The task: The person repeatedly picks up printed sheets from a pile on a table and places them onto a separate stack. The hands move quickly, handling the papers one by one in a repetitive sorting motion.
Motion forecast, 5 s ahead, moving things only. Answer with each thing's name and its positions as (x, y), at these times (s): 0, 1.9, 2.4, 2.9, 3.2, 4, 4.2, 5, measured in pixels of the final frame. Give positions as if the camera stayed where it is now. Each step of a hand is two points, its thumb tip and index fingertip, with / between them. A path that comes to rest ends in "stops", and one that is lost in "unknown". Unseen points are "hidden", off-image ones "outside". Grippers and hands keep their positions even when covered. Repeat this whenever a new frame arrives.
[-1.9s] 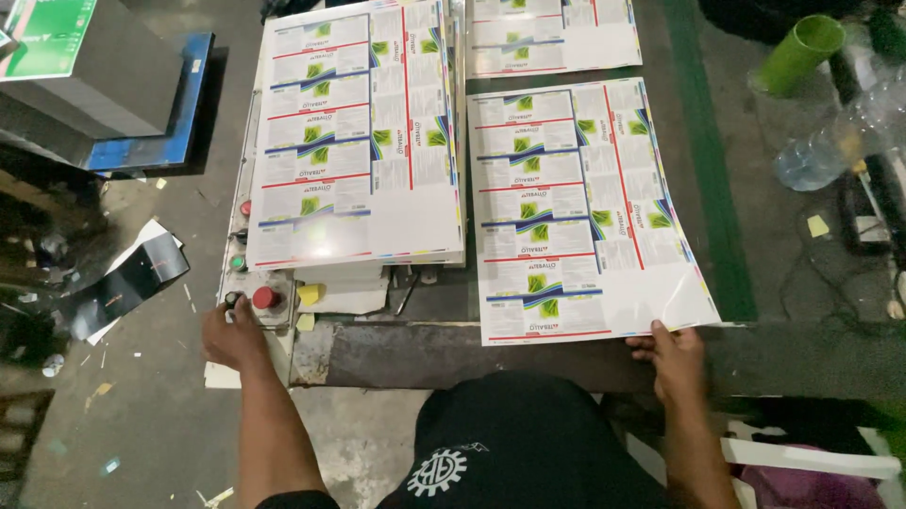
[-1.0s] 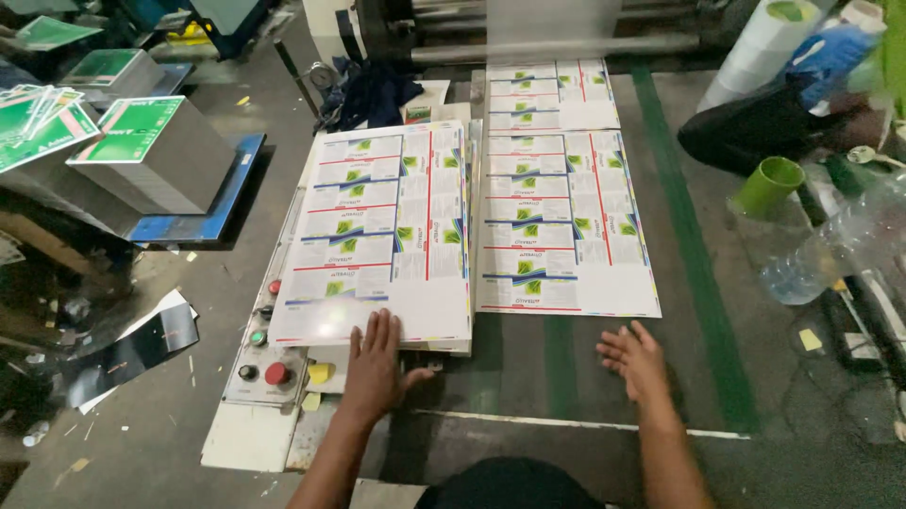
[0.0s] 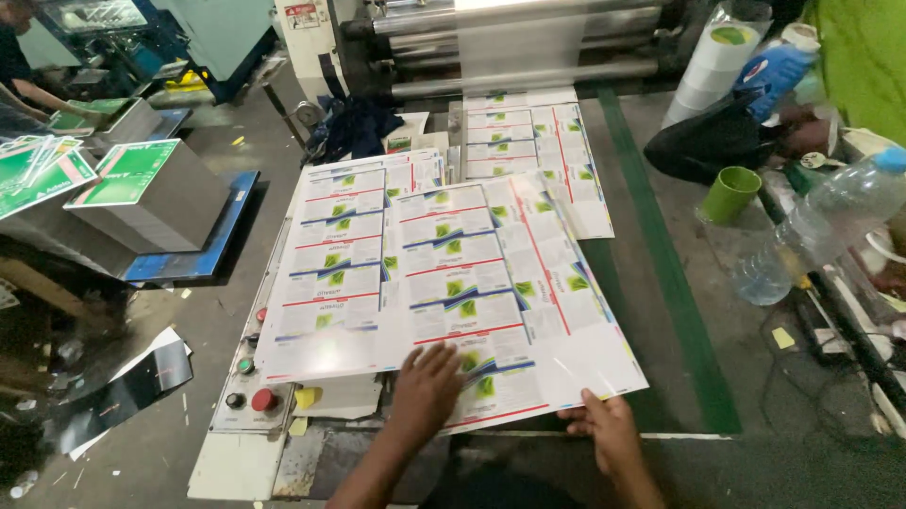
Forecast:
printed label sheet: (507, 294) (522, 157) (522, 157) (522, 157) (522, 157) hidden hidden hidden
printed label sheet: (351, 262) (486, 309) (558, 307) (546, 299) (539, 279) (520, 193) stops
printed label sheet: hidden (366, 238) (366, 238) (366, 238) (366, 238) (407, 259) (437, 277) (561, 299)
left hand: (459, 380)/(457, 357) outside unknown
right hand: (585, 392)/(576, 393) (611, 396)/(605, 392) (671, 429)/(670, 421) (647, 416)/(644, 408) (634, 378)/(630, 372) (554, 394)/(549, 380) (535, 404)/(525, 395) (675, 433)/(672, 426)

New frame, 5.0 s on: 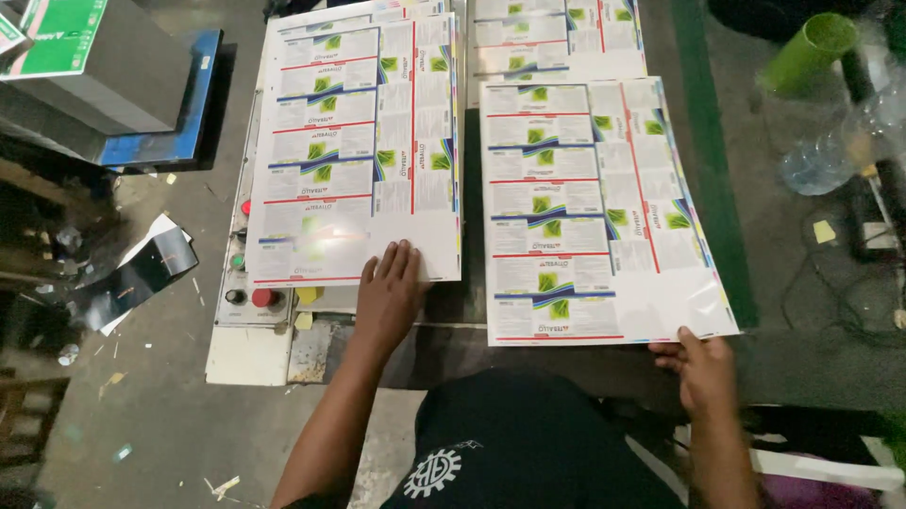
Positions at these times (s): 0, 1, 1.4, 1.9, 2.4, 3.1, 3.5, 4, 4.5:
printed label sheet: (595, 208) (538, 146) outside outside outside outside outside hidden hidden
printed label sheet: (360, 148) (346, 163) (339, 170) (426, 199) (569, 190) (548, 180) (539, 118) (556, 43) (556, 43)
printed label sheet: hidden hidden hidden (245, 154) (245, 154) (299, 145) (297, 143) (429, 207) (596, 222)
left hand: (426, 283)/(409, 250) (404, 282)/(405, 263) (419, 279)/(416, 263) (516, 317)/(513, 289) (410, 275)/(383, 240) (385, 261)/(381, 257) (383, 266)/(380, 252) (524, 320)/(524, 296) (422, 286)/(388, 241)
right hand: (682, 329)/(679, 322) (626, 245)/(622, 238) (616, 218)/(618, 206) (562, 281)/(552, 278) (679, 307)/(676, 298) (644, 292)/(640, 283) (623, 221)/(619, 217) (547, 289)/(535, 283) (672, 335)/(668, 326)

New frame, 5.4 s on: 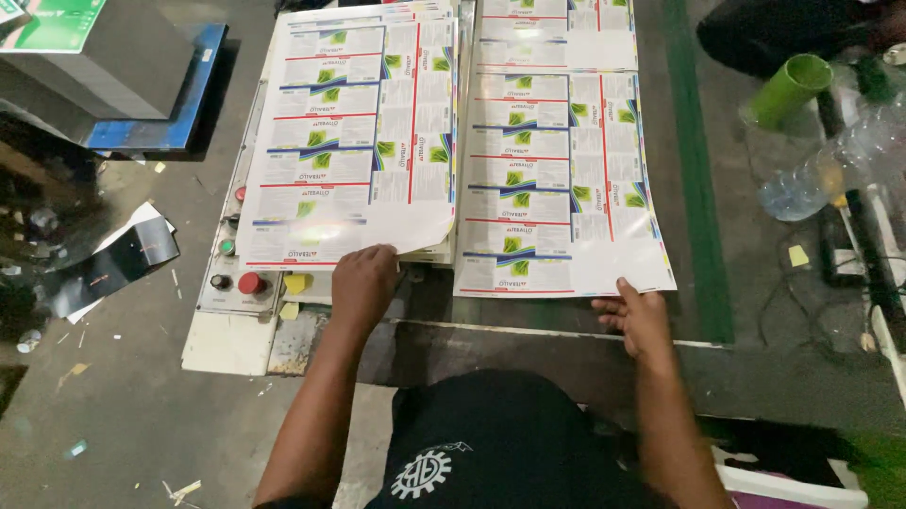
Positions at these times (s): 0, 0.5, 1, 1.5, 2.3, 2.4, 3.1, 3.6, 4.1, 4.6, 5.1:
printed label sheet: (561, 178) (545, 66) (545, 66) (545, 66) (545, 66) (545, 66) hidden hidden hidden hidden hidden
printed label sheet: (354, 139) (422, 192) (519, 198) (582, 246) (552, 193) (552, 193) (552, 193) (552, 193) (552, 193) (552, 193) hidden
printed label sheet: hidden (319, 125) (319, 125) (344, 141) (335, 149) (338, 155) (445, 235) (563, 248) (585, 248) (560, 203) (528, 16)
printed label sheet: hidden hidden hidden hidden hidden hidden (301, 159) (301, 159) (338, 170) (340, 176) (372, 210)
left hand: (390, 261)/(389, 255) (495, 314)/(499, 292) (426, 263)/(421, 240) (377, 256)/(376, 241) (374, 248)/(374, 243) (376, 252)/(376, 248) (464, 323)/(461, 300) (396, 272)/(378, 231) (376, 248)/(373, 245) (379, 255)/(376, 251) (442, 305)/(448, 289)
right hand: (622, 284)/(619, 281) (554, 311)/(548, 293) (616, 316)/(610, 307) (662, 370)/(661, 360) (632, 336)/(629, 325) (619, 346)/(616, 332) (553, 324)/(545, 320) (640, 352)/(639, 341) (655, 372)/(652, 363) (616, 305)/(612, 298) (572, 331)/(567, 315)

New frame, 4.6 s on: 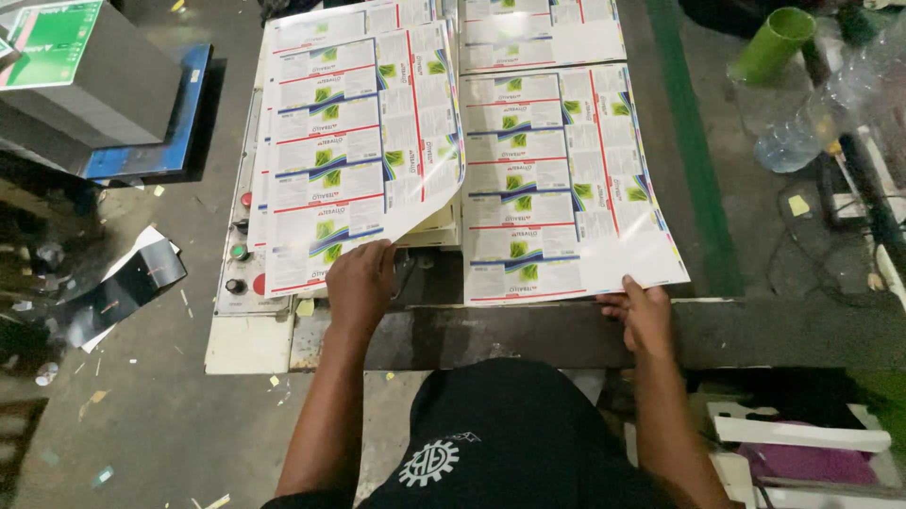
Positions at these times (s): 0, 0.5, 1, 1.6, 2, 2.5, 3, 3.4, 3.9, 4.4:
printed label sheet: (563, 180) outside outside outside outside outside outside hidden hidden hidden
printed label sheet: (362, 156) (402, 181) (489, 218) (586, 222) (581, 236) (526, 191) (561, 115) stops
printed label sheet: hidden (324, 131) (324, 131) (324, 131) (289, 155) (249, 151) (295, 188) (475, 227) (550, 172) (568, 197)
left hand: (390, 248)/(386, 245) (457, 291)/(462, 275) (478, 295)/(473, 268) (383, 257)/(381, 232) (385, 249)/(378, 229) (382, 249)/(377, 239) (401, 249)/(398, 237) (536, 320)/(536, 294) (422, 256)/(382, 203) (382, 233)/(383, 228)
right hand: (626, 278)/(621, 272) (585, 307)/(578, 292) (586, 300)/(579, 294) (669, 326)/(670, 313) (671, 332)/(673, 319) (632, 284)/(631, 279) (586, 293)/(576, 282) (548, 292)/(538, 294) (647, 270)/(642, 262) (665, 304)/(663, 301)

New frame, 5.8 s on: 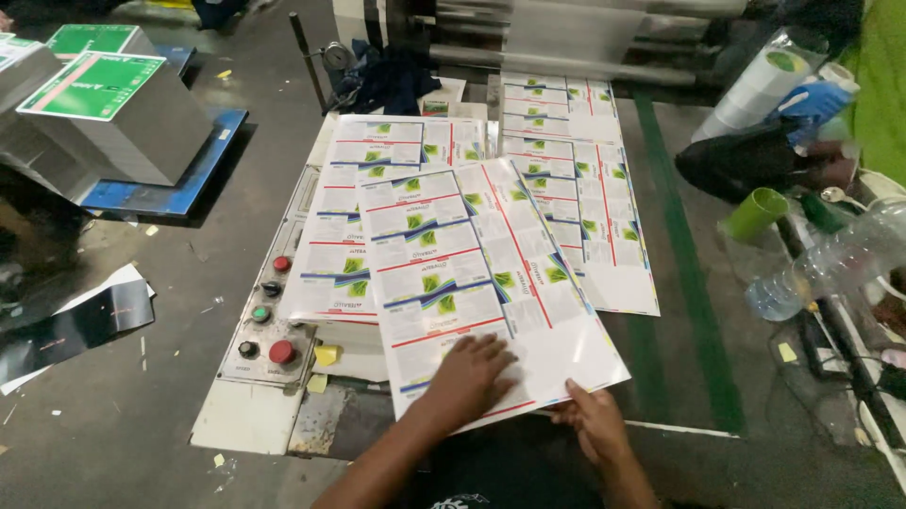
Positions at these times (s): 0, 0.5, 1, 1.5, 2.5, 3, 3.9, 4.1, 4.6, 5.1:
printed label sheet: (478, 283) (602, 314) (617, 339) (602, 296) (598, 171) (598, 171) (598, 171) (598, 171) hidden hidden
printed label sheet: (347, 219) (347, 219) (422, 236) (415, 242) (526, 297) (632, 333) (603, 291) (583, 164) stops
printed label sheet: hidden hidden hidden hidden (370, 219) (401, 235) (410, 248) (413, 261) (516, 295) (592, 327)
left hand: (510, 385)/(509, 358) (424, 334)/(420, 307) (431, 311)/(429, 309) (425, 325)/(422, 317) (436, 325)/(435, 303) (404, 335)/(404, 318) (423, 336)/(425, 321) (441, 347)/(445, 330) (498, 384)/(500, 355) (421, 328)/(410, 305)
right hand: (568, 387)/(560, 380) (668, 424)/(666, 418) (668, 471)/(672, 459) (645, 404)/(642, 398) (601, 395)/(598, 384) (657, 457)/(653, 450) (631, 402)/(627, 401) (618, 417)/(619, 407) (582, 404)/(578, 398) (651, 438)/(657, 427)

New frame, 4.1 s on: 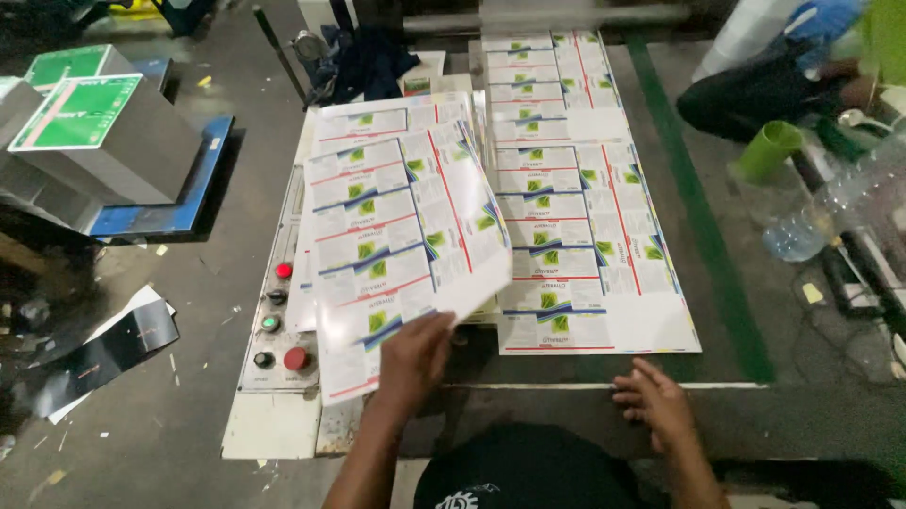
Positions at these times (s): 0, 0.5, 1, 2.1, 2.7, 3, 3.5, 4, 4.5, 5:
printed label sheet: (403, 254) (513, 274) (598, 291) (597, 265) (559, 143) stops
printed label sheet: hidden (358, 216) (358, 216) (410, 237) (454, 280) (485, 288) (587, 283) (609, 290) (594, 272) (578, 227)
printed label sheet: hidden hidden hidden hidden (382, 183) (382, 183) (382, 183) (423, 216) (426, 229) (438, 256)
left hand: (447, 335)/(449, 317) (510, 362)/(508, 332) (427, 316)/(412, 295) (437, 327)/(433, 324) (529, 380)/(525, 368) (525, 375)/(520, 343) (419, 319)/(406, 299) (420, 293)/(418, 292) (445, 328)/(439, 327) (491, 364)/(492, 354)
right hand: (637, 375)/(637, 363) (599, 367)/(595, 361) (672, 390)/(678, 378) (658, 370)/(659, 360) (581, 387)/(570, 369) (597, 371)/(588, 367) (674, 386)/(669, 382) (693, 415)/(688, 407) (673, 385)/(671, 377) (626, 381)/(624, 367)

